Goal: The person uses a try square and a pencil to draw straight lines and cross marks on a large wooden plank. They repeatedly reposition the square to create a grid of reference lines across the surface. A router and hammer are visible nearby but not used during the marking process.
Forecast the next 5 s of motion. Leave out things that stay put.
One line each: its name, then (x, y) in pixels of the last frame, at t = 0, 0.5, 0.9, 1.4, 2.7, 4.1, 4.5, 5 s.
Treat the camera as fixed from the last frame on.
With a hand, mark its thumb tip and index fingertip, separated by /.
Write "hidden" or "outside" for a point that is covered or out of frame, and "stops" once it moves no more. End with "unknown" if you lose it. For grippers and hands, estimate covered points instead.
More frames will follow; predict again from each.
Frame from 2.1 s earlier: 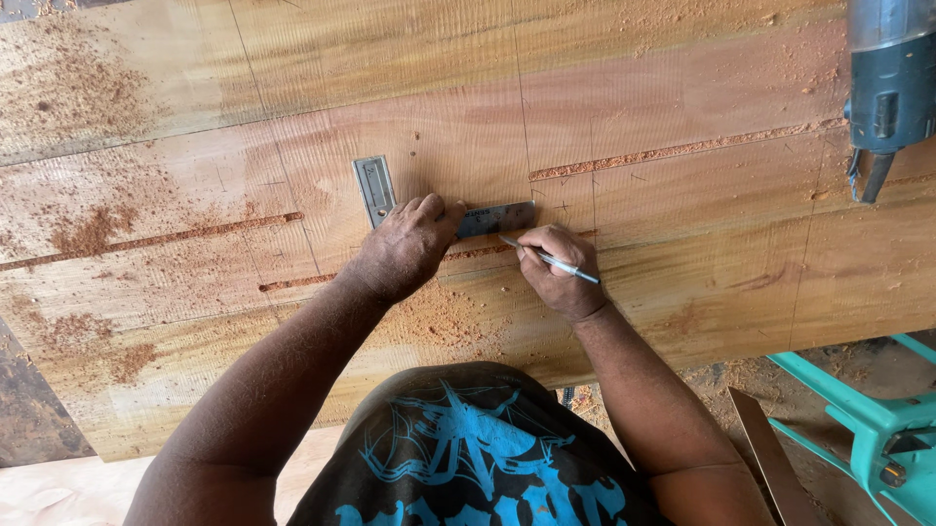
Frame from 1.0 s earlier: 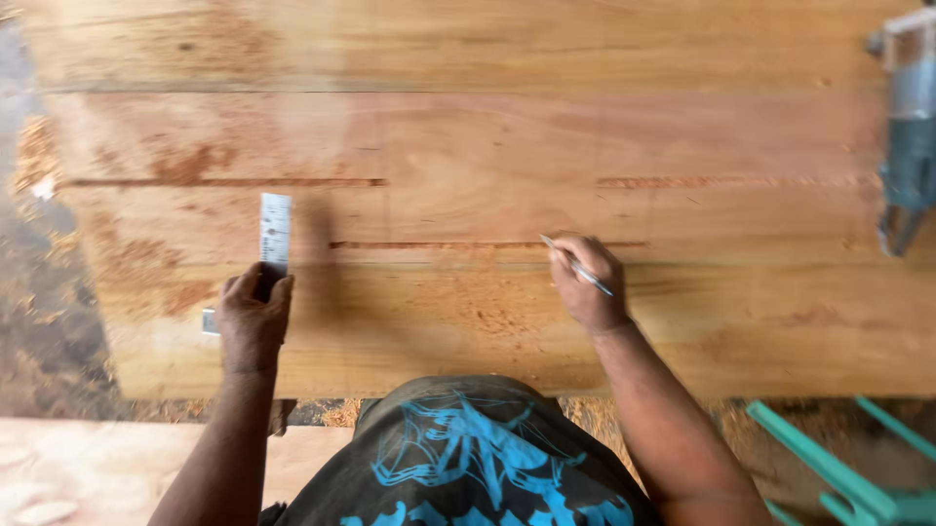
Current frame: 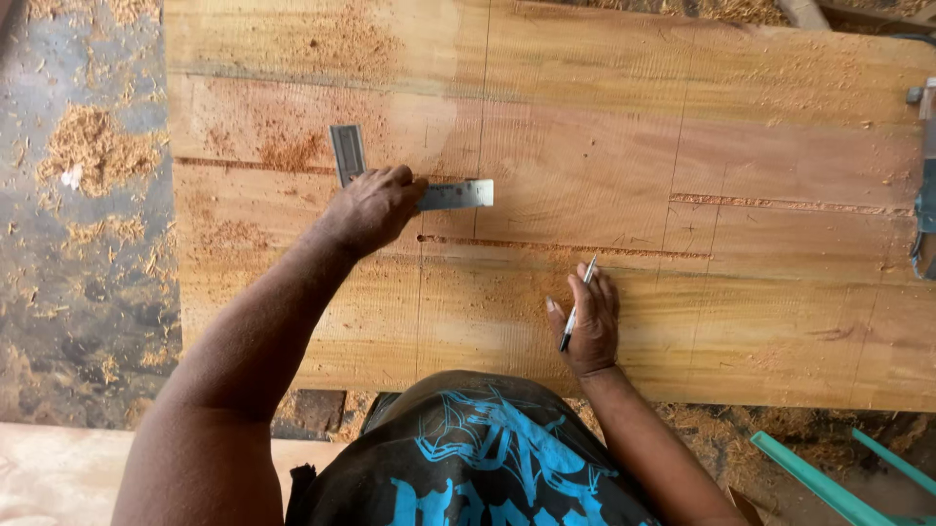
metal try square: (430, 196) (454, 203) (452, 202) (452, 206) outside outside (387, 68) (326, 205)
left hand: (420, 197)/(423, 192) (447, 201)/(454, 191) (442, 208)/(459, 190) (440, 213)/(455, 195) (463, 6)/outside outside (383, 66)/(397, 43) (325, 213)/(328, 198)

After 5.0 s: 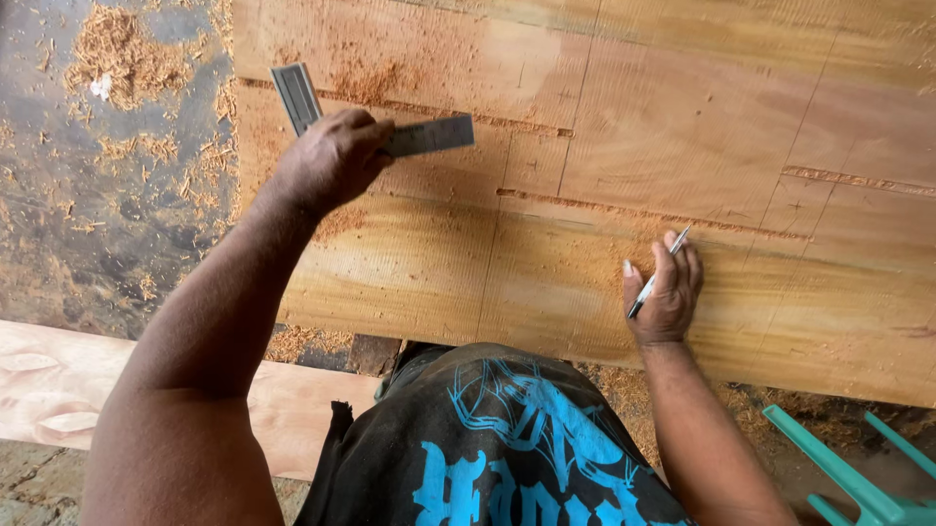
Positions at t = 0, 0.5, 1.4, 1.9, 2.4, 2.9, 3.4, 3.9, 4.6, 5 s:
metal try square: (399, 140) (418, 121) (445, 125) (445, 126) (422, 266) (427, 305) (427, 307) (424, 305) (453, 291) (585, 352)
white marking pen: (658, 273) (660, 269) (658, 272) (660, 271) (662, 269) (662, 269) (662, 267) (652, 285) (667, 431) (719, 458)
left hand: (398, 150)/(401, 133) (423, 128)/(427, 110) (443, 131)/(457, 108) (452, 125)/(455, 118) (410, 271)/(416, 256) (404, 312)/(420, 294) (404, 312)/(421, 294) (405, 315)/(414, 299) (466, 312)/(454, 288) (582, 366)/(585, 359)
right hand: (630, 259)/(659, 237) (625, 259)/(660, 235) (627, 262)/(661, 239) (627, 261)/(660, 238) (627, 257)/(662, 233) (628, 254)/(661, 231) (627, 251)/(660, 229) (626, 252)/(654, 228) (641, 432)/(617, 414) (713, 468)/(701, 458)

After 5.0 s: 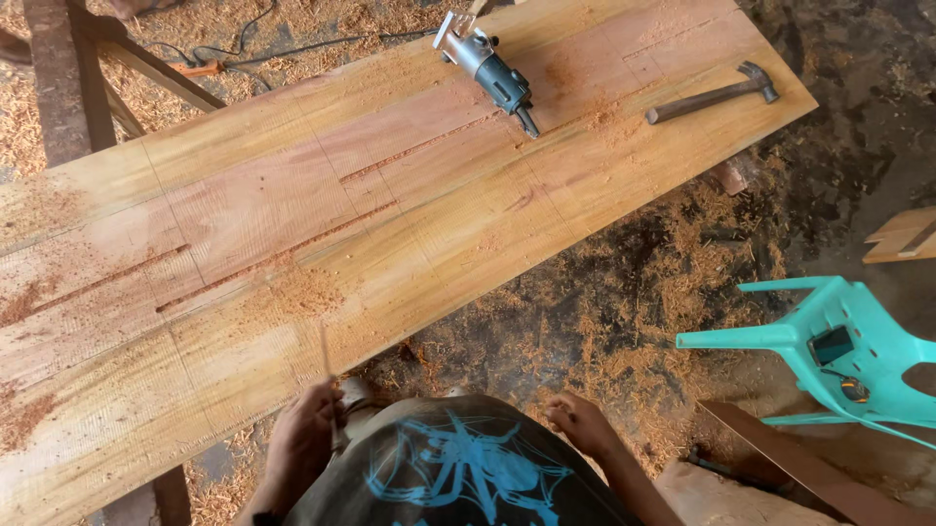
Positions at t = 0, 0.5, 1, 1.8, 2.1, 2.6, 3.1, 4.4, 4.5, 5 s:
metal try square: (331, 387) (361, 301) (316, 282) (397, 266) (380, 197) (356, 188) (350, 215) (449, 44) stops
white marking pen: (508, 387) (596, 381) (529, 153) hidden hidden (593, 127) (575, 145) stops
blue trim router: (490, 73) (490, 73) (490, 73) (588, 89) (610, 94) (607, 69) stops
left hand: (333, 399)/(341, 393) (360, 297)/(368, 293) (326, 284)/(322, 285) (412, 265)/(385, 271) (394, 204)/(378, 204) (371, 193)/(348, 189) (365, 219)/(340, 212) (449, 46)/(453, 35) stops
right hand: (542, 405)/(543, 407) (568, 365)/(580, 361) (501, 152)/(524, 112) (577, 109)/(595, 93) (594, 114)/(620, 92) (573, 117)/(572, 104) (558, 155)/(563, 129) stops

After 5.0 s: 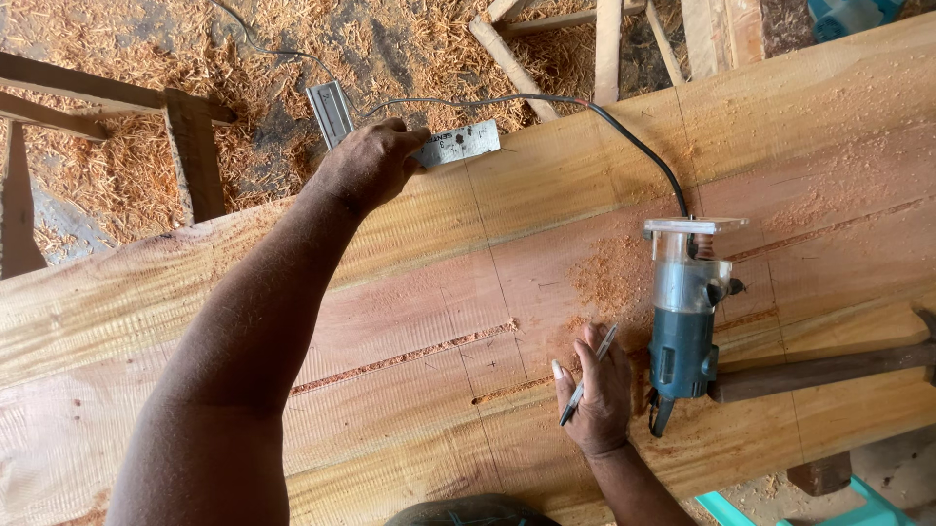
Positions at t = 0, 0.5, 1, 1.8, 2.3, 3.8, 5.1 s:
metal try square: (431, 149) (471, 265) (470, 287) (470, 285) (463, 296) (397, 354) (423, 484)
white marking pen: (588, 376) (588, 377) (587, 376) (586, 372) (583, 361) (616, 433) (618, 438)
left hand: (431, 155)/(441, 136) (459, 268)/(469, 260) (458, 298)/(465, 277) (458, 293)/(466, 277) (462, 298)/(467, 288) (396, 366)/(397, 344) (419, 500)/(422, 481)
right hand: (558, 368)/(581, 338) (563, 372)/(582, 343) (555, 368)/(580, 340) (556, 365)/(578, 340) (555, 348)/(574, 319) (575, 417)/(606, 399) (576, 415)/(607, 397)

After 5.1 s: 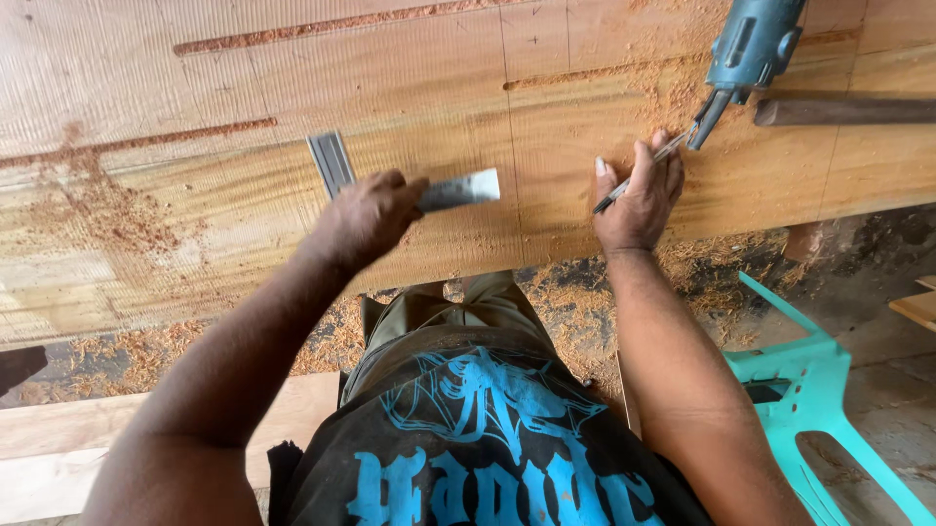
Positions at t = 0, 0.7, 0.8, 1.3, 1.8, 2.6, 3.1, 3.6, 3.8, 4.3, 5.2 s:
metal try square: (430, 196) (463, 245) (462, 245) (450, 241) (481, 278) (682, 198) (790, 176) (743, 179) (745, 172) (725, 185) (438, 184)
white marking pen: (639, 174) (642, 169) (639, 171) (644, 173) (771, 205) (923, 155) outside (935, 155) (917, 171) outside (774, 121)
claw hammer: (870, 111) (870, 111) (870, 111) (870, 111) (870, 111) outside (929, 126) (927, 124) (908, 131) (906, 113) (929, 127)
left hand: (424, 210)/(430, 193) (445, 260)/(458, 229) (443, 260)/(460, 229) (440, 255)/(448, 224) (479, 298)/(461, 267) (668, 223)/(654, 186) (777, 201)/(758, 167) (738, 201)/(711, 170) (740, 196)/(712, 165) (718, 214)/(690, 182) (455, 199)/(414, 179)
right hand: (598, 154)/(641, 124) (596, 147)/(641, 116) (597, 142)/(640, 111) (606, 141)/(654, 113) (742, 176)/(779, 148) (915, 143)/(919, 116) (903, 146)/outside (906, 161)/outside (892, 173)/(924, 134) (927, 120)/outside (761, 140)/(756, 130)

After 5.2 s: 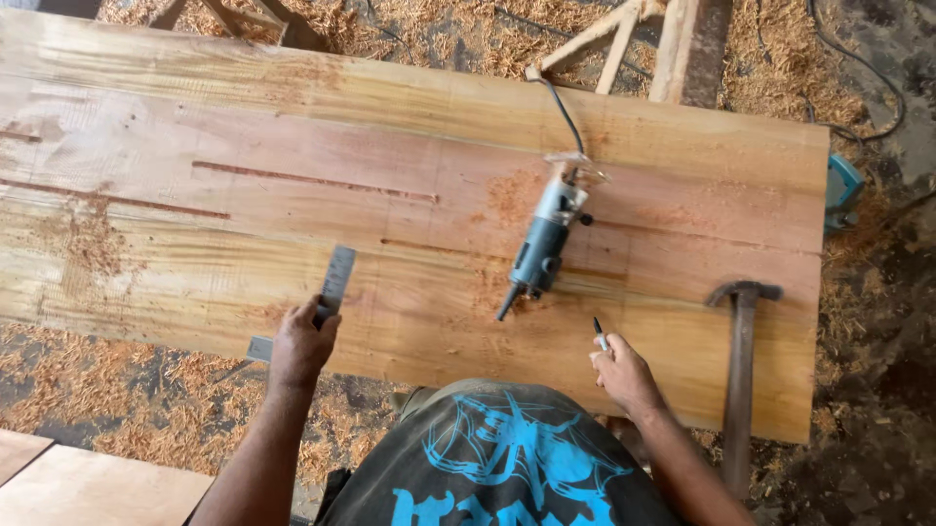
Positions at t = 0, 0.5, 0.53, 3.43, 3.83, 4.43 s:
metal try square: (328, 302) (225, 248) (225, 248) hidden hidden hidden
white marking pen: (603, 339) (504, 312) (494, 308) hidden hidden hidden
left hand: (338, 318)/(318, 295) (294, 239)/(266, 209) (321, 248)/(301, 222) unknown
right hand: (590, 350)/(592, 343) (497, 320)/(499, 329) (483, 314)/(485, 323) outside outside outside

